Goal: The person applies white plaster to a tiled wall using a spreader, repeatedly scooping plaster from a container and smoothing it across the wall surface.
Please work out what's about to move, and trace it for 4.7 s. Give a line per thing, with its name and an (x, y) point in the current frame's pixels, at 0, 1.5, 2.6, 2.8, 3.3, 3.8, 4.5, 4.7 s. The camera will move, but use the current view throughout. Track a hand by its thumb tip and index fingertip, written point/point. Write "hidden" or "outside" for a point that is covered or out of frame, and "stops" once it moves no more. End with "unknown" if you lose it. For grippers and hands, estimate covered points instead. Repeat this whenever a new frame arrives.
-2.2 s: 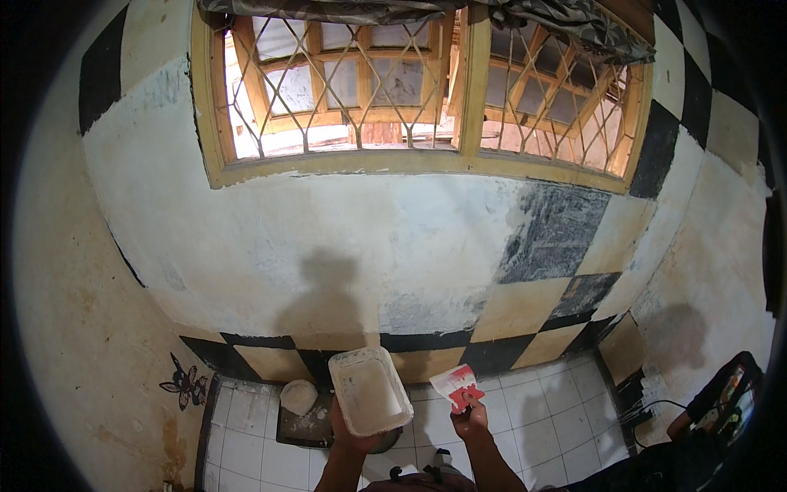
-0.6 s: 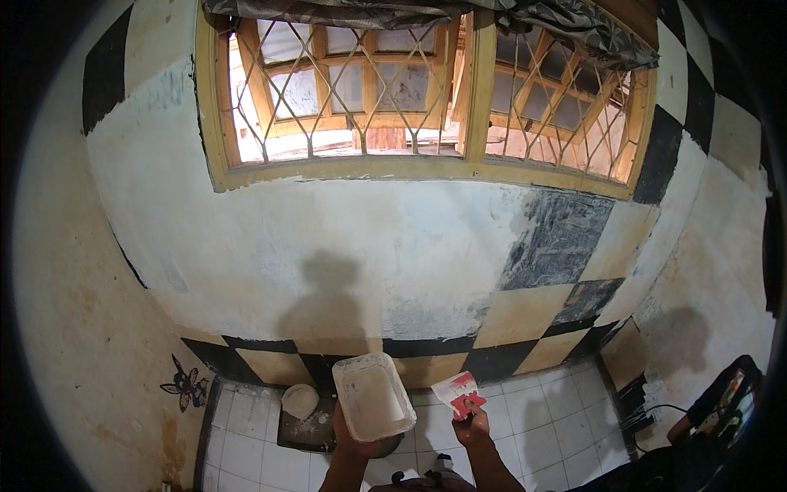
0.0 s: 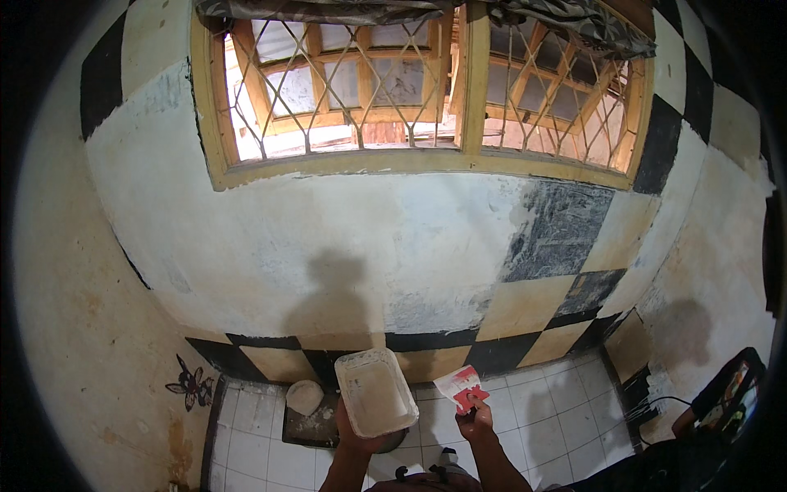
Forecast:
red plastic spreader: (461, 387) (458, 388) (456, 388) (457, 388) (458, 388) (457, 364) (411, 364) (413, 357)
left hand: (347, 388)/(375, 374) (344, 387)/(374, 370) (345, 386)/(376, 370) (347, 387)/(376, 371) (350, 387)/(380, 372) (351, 387)/(380, 373) (368, 384)/(389, 365) (366, 379)/(387, 360)
right hand: (470, 395)/(471, 393) (468, 395)/(468, 392) (466, 396)/(466, 392) (466, 396)/(467, 393) (467, 396)/(469, 393) (471, 374)/(470, 366) (421, 362)/(425, 362) (426, 354)/(429, 357)

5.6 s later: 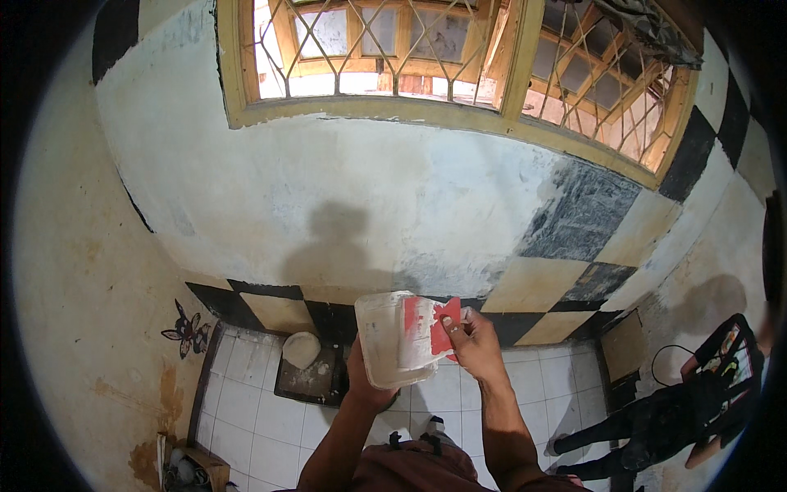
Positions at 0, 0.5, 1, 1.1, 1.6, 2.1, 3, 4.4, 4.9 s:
white rectangular plaster tub: (392, 341) (393, 339) (403, 332) (406, 332) (421, 334) (418, 333) (422, 330) stops
red plastic spreader: (429, 330) (427, 334) (427, 330) (426, 330) (425, 320) (436, 323) (420, 320) (420, 315) (427, 310)
left hand: (362, 332)/(392, 317) (388, 345)/(392, 319) (388, 328)/(404, 309) (383, 323)/(406, 307) (404, 327)/(422, 309) (394, 319)/(422, 309) (413, 327)/(423, 307) (396, 310)/(422, 302) (396, 311)/(423, 304)
right hand: (445, 319)/(445, 325) (442, 328)/(438, 328) (441, 322)/(442, 328) (439, 321)/(441, 330) (437, 310)/(435, 318) (444, 310)/(445, 319) (432, 310)/(430, 316) (430, 306)/(424, 312) (441, 299)/(434, 307)

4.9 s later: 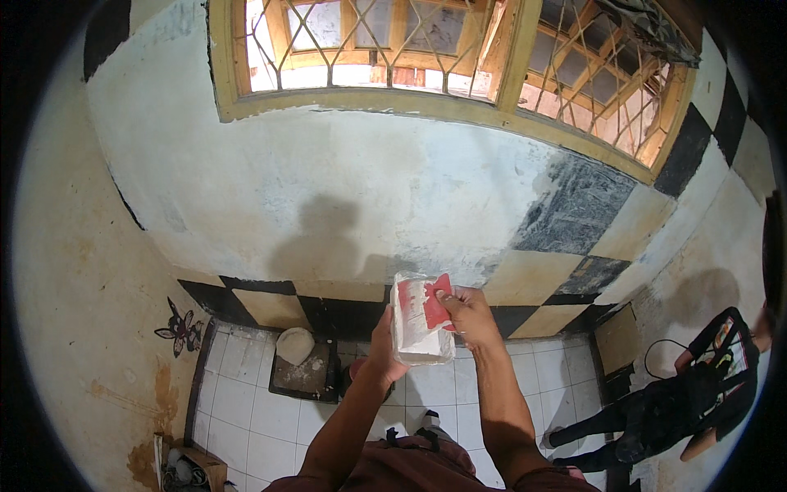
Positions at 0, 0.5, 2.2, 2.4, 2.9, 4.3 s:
white rectangular plaster tub: (422, 321) (424, 316) (453, 296) (455, 297) (461, 296) (463, 293)
red plastic spreader: (424, 304) (450, 295) (521, 271) (518, 265) (520, 269) (520, 254)
left hand: (393, 305)/(420, 298) (400, 301)/(429, 292) (435, 294)/(446, 283) (433, 296)/(449, 284) (437, 294)/(455, 283) (439, 291)/(458, 280)
right hand: (439, 293)/(432, 301) (471, 287)/(462, 292) (523, 276)/(521, 279) (522, 263)/(520, 266) (525, 270)/(522, 268) (529, 241)/(528, 245)

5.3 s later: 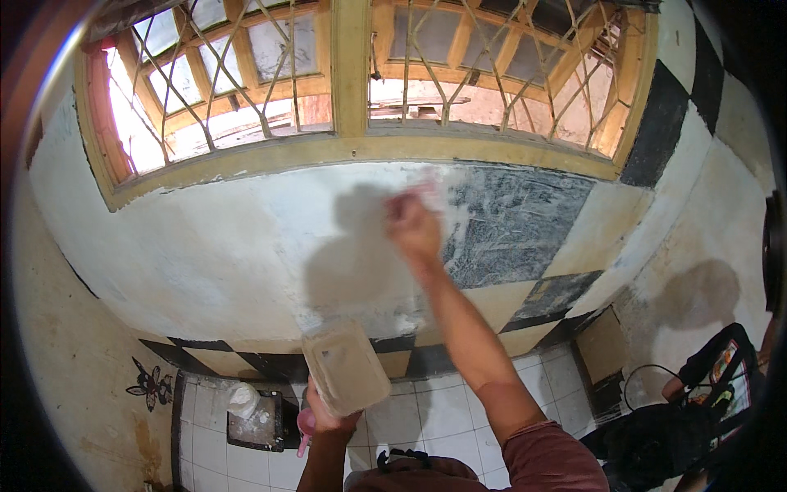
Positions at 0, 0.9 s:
red plastic spreader: (421, 194) (566, 201)
right hand: (405, 209)/(410, 208) (568, 221)/(573, 213)

